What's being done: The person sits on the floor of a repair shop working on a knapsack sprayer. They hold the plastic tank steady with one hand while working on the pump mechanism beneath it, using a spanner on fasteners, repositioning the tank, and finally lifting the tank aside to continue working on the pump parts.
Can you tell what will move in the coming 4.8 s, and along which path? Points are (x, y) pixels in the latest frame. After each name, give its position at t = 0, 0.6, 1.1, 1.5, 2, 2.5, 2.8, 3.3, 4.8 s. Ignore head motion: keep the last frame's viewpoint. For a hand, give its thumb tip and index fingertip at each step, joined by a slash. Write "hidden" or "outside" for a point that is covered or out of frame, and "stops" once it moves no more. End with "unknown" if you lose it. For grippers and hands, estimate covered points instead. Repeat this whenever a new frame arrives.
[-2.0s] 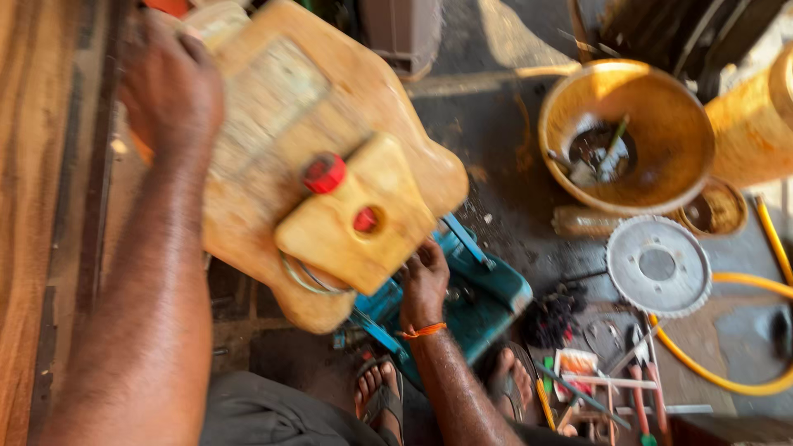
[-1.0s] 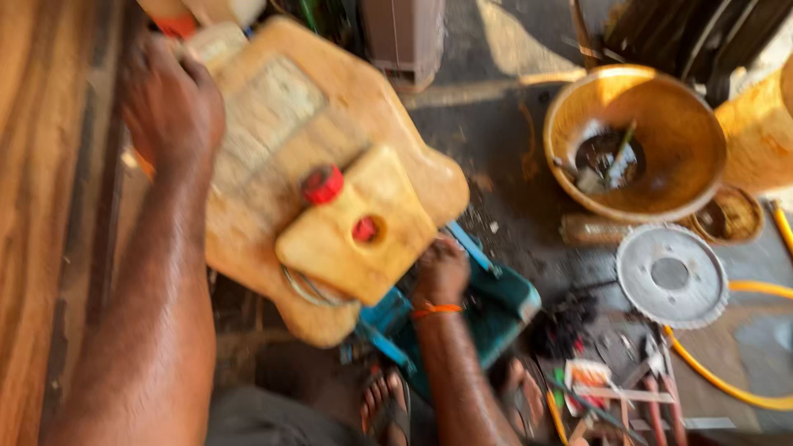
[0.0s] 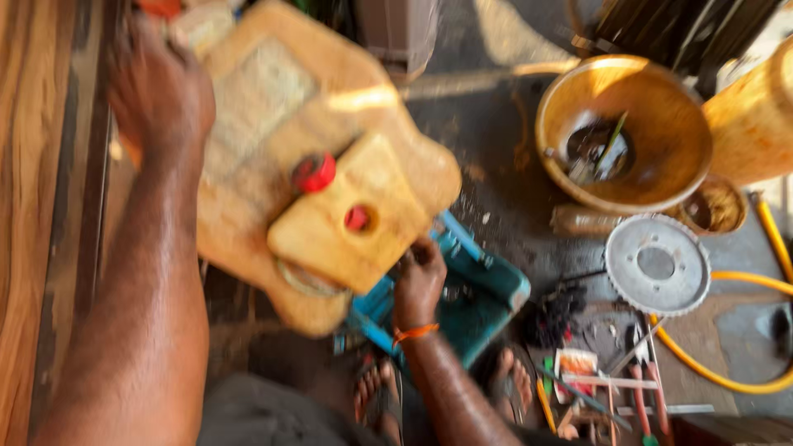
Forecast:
yellow-orange knapsack sprayer with teal base: (332, 186) (332, 184) (337, 181) (340, 178) (340, 183) (338, 179) (338, 180) (342, 185) (355, 185)
left hand: (173, 42)/(147, 26) (171, 46)/(148, 34) (175, 32)/(151, 21) (179, 44)/(156, 30) (185, 45)/(164, 35) (182, 43)/(154, 29) (185, 41)/(159, 29) (197, 37)/(180, 36) (204, 36)/(182, 34)
right hand: (405, 243)/(405, 238) (358, 291)/(360, 288) (359, 283)/(360, 284) (362, 290)/(365, 292) (369, 282)/(372, 281) (359, 284)/(362, 282) (375, 264)/(379, 254) (385, 249)/(388, 239) (376, 320)/(378, 310)

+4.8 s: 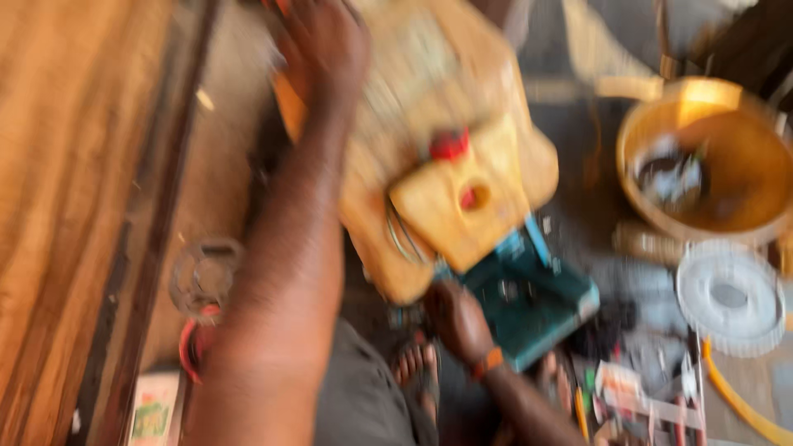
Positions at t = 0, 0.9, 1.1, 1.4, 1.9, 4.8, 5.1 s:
left hand: (339, 6)/(317, 1) outside outside outside outside unknown
right hand: (431, 305)/(433, 296) (445, 301)/(454, 291) (436, 288)/(442, 270) (447, 286)/(448, 274) (488, 282)/(489, 288) (432, 275)/(434, 265) (478, 277)/(473, 272)

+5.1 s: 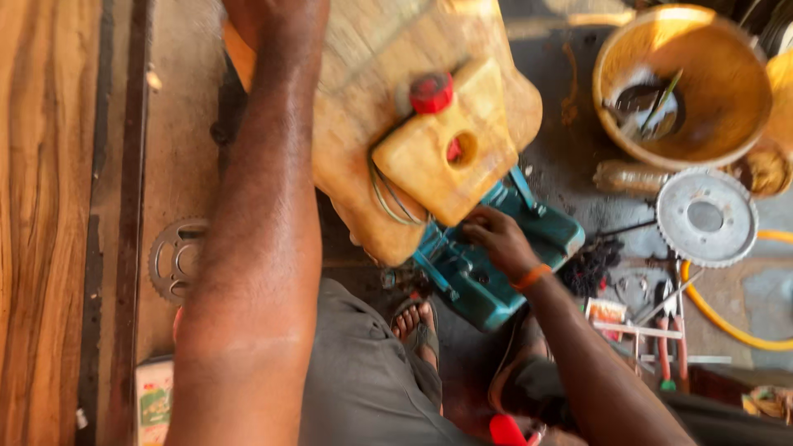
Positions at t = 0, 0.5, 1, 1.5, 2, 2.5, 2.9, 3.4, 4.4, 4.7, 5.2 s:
yellow-orange knapsack sprayer with teal base: hidden (398, 91) (417, 94) (460, 102) stops
small black pump part: hidden hidden (519, 236) (487, 259) (498, 257) (487, 265) (505, 270) (458, 258) (420, 248) (417, 245) (415, 253)
right hand: (467, 227)/(462, 223) (556, 190)/(545, 186) (532, 235)/(522, 227) (503, 253)/(492, 244) (506, 244)/(493, 242) (495, 244)/(485, 246) (513, 251)/(503, 253) (469, 251)/(460, 246) (419, 232)/(422, 230) (408, 243)/(417, 244) (415, 236)/(420, 229)

